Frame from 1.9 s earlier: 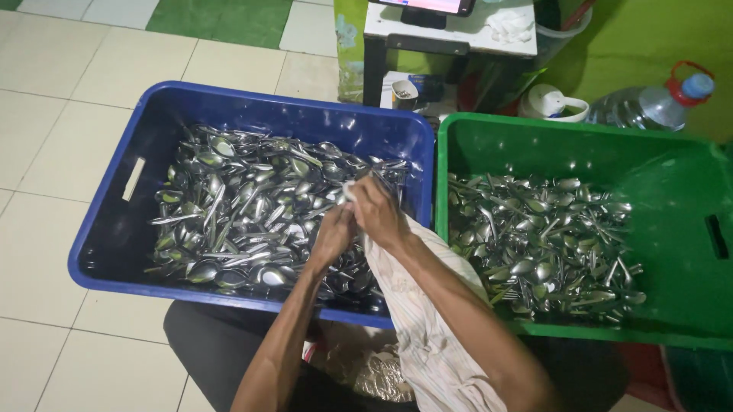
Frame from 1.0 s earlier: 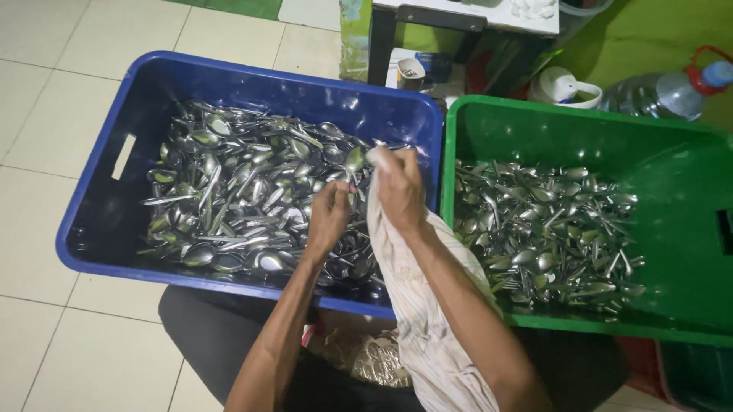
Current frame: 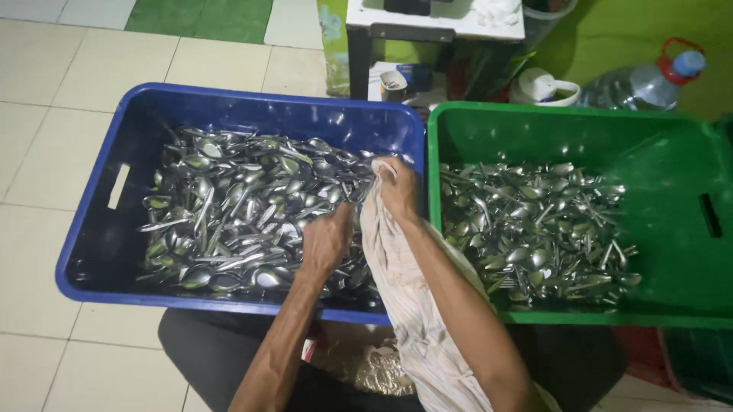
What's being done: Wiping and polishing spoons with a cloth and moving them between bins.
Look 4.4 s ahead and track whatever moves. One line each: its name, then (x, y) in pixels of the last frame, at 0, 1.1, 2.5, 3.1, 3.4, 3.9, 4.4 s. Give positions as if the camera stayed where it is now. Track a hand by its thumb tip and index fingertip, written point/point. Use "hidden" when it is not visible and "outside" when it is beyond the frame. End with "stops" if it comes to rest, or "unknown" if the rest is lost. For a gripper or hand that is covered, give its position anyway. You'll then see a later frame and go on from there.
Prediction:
white striped cloth: (417, 300) (412, 302) (417, 317) (413, 314) (417, 312) (414, 306) (419, 314)
metal spoons: (359, 197) (356, 184) (319, 200) (340, 193) (343, 199) (351, 195) (345, 189)
left hand: (348, 225)/(348, 214) (357, 204)/(360, 217) (314, 178)/(325, 192) (330, 205)/(344, 213) (334, 210)/(344, 220) (344, 211)/(348, 214) (343, 209)/(344, 213)
right hand: (382, 169)/(377, 164) (371, 176)/(364, 175) (336, 218)/(341, 229) (352, 189)/(351, 182) (355, 185)/(356, 182) (371, 168)/(366, 166) (372, 177)/(372, 166)

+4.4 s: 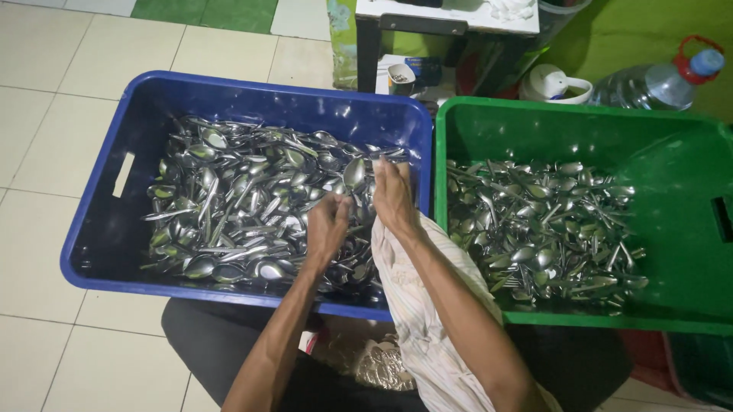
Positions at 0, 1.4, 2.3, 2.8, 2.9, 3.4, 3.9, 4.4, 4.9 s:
white striped cloth: (424, 309) (426, 316) (423, 285) (438, 296) (438, 304) (424, 293) (424, 299) (416, 299) (416, 301)
metal spoons: (352, 181) (323, 202) hidden hidden hidden hidden hidden hidden hidden
metal forks: hidden hidden hidden hidden hidden hidden (267, 181) (312, 191) (344, 193)
left hand: (348, 201)/(350, 206) (301, 177)/(319, 187) (370, 208)/(378, 196) (429, 207)/(437, 208) (436, 223)/(445, 224) (273, 200)/(273, 200) (263, 175)/(269, 165) (315, 200)/(320, 209) (333, 208)/(340, 225)
right hand: (379, 170)/(379, 159) (339, 230)/(342, 224) (391, 179)/(386, 154) (451, 210)/(432, 188) (440, 234)/(437, 217) (375, 166)/(384, 147) (367, 171)/(376, 171) (376, 167)/(377, 163) (359, 166)/(354, 152)

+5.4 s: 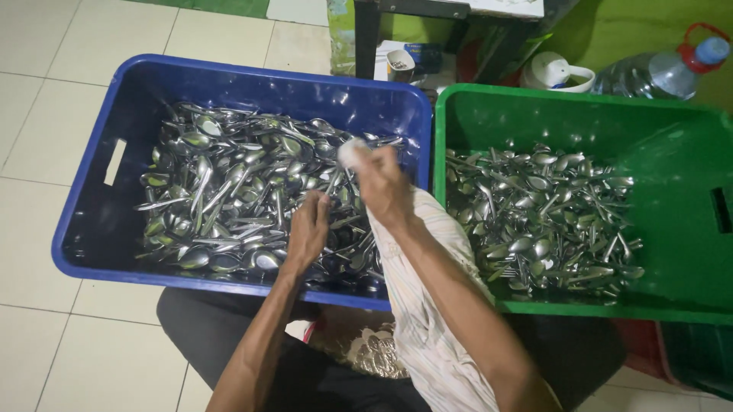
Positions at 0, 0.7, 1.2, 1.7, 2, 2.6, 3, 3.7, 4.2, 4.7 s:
metal forks: (333, 183) (337, 155) (369, 159) (352, 177) (325, 177) (324, 171) (303, 177) (346, 171) (363, 173) (374, 193)
left hand: (326, 198)/(331, 207) (330, 189)/(343, 201) (359, 189)/(359, 205) (350, 182)/(347, 186) (317, 164)/(328, 179) (334, 174)/(350, 181) (306, 180)/(322, 182) (341, 192)/(348, 198) (359, 202)/(362, 184) (393, 235)/(382, 243)
right hand: (358, 162)/(352, 146) (376, 162)/(372, 159) (364, 160)/(364, 160) (360, 159)/(356, 170) (336, 198)/(345, 217) (341, 195)/(349, 213) (356, 184)/(349, 181) (348, 177)/(343, 175) (353, 177)/(364, 184) (384, 151)/(378, 155)

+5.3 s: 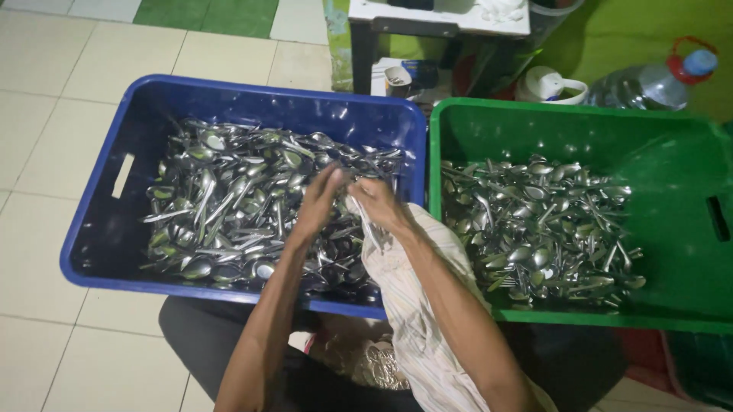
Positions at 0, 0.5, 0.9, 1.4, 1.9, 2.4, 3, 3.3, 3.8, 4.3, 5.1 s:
white striped cloth: (417, 307) (411, 295) (415, 283) (440, 289) (398, 290) (392, 282) (388, 310) (386, 314) (386, 307) (400, 287) (410, 303)
metal forks: (353, 200) (333, 195) (344, 215) (369, 267) (333, 233) (330, 173) (332, 190) (328, 193) (333, 181) (323, 197) (347, 178)
left hand: (343, 172)/(340, 168) (358, 194)/(349, 186) (342, 181)/(345, 180) (382, 285)/(401, 271) (353, 235)/(374, 228) (355, 172)/(347, 155) (333, 180)/(343, 184) (315, 174)/(327, 178) (341, 195)/(352, 201) (320, 186)/(333, 195) (341, 199)/(347, 198)
right hand: (346, 192)/(349, 201) (360, 185)/(361, 168) (406, 171)/(398, 164) (480, 169)/(473, 138) (422, 233)/(395, 219) (390, 196)/(376, 192) (338, 205)/(332, 208) (338, 215)/(337, 227) (349, 204)/(346, 213) (398, 152)/(396, 157) (351, 186)/(339, 175)

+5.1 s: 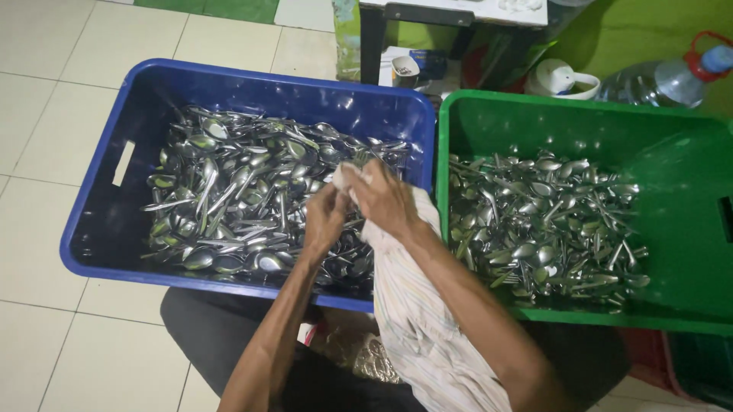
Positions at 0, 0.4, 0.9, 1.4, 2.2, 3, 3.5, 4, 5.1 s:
white striped cloth: (415, 300) (408, 295) (406, 287) (407, 296) (406, 310) (411, 322) (410, 320) (408, 317) (411, 309)
metal forks: (353, 172) (360, 188) (366, 183) (346, 189) (331, 195) hidden hidden hidden hidden
metal spoons: hidden hidden hidden hidden hidden hidden (342, 145) (330, 176) (349, 193)
left hand: (347, 193)/(353, 192) (360, 203)/(367, 189) (357, 199)/(358, 204) (350, 195)/(350, 192) (324, 176)/(331, 181) (346, 158)/(341, 162) (340, 145)/(347, 141) (317, 198)/(310, 189) (338, 202)/(343, 212)
right hand: (357, 180)/(345, 168) (366, 174)/(379, 180) (402, 156)/(392, 157) (345, 185)/(353, 165) (339, 215)/(347, 204) (348, 252)/(361, 246) (355, 248)/(360, 241) (365, 199)/(361, 196) (361, 175)/(363, 173)

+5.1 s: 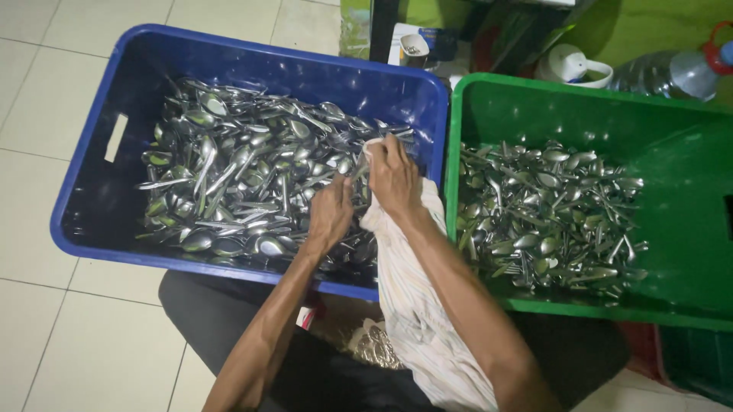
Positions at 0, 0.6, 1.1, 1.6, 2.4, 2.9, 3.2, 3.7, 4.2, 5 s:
metal spoons: (359, 172) (363, 156) (348, 171) (368, 175) (375, 170) (355, 185) (342, 164) (345, 168) (338, 168) (337, 176)
left hand: (348, 180)/(351, 192) (338, 176)/(356, 183) (344, 176)/(354, 188) (357, 190)/(359, 192) (354, 191)/(354, 195) (336, 143)/(360, 139) (319, 141)/(337, 138) (330, 135)/(350, 140) (334, 135)/(332, 137) (328, 158)/(333, 158)
right hand: (372, 153)/(374, 152) (398, 140)/(401, 137) (351, 171)/(345, 161) (389, 148)/(385, 147) (383, 150)/(385, 159) (376, 159)/(371, 153) (343, 194)/(345, 194) (349, 171)/(349, 160) (352, 195)/(349, 197) (352, 183)/(341, 169)

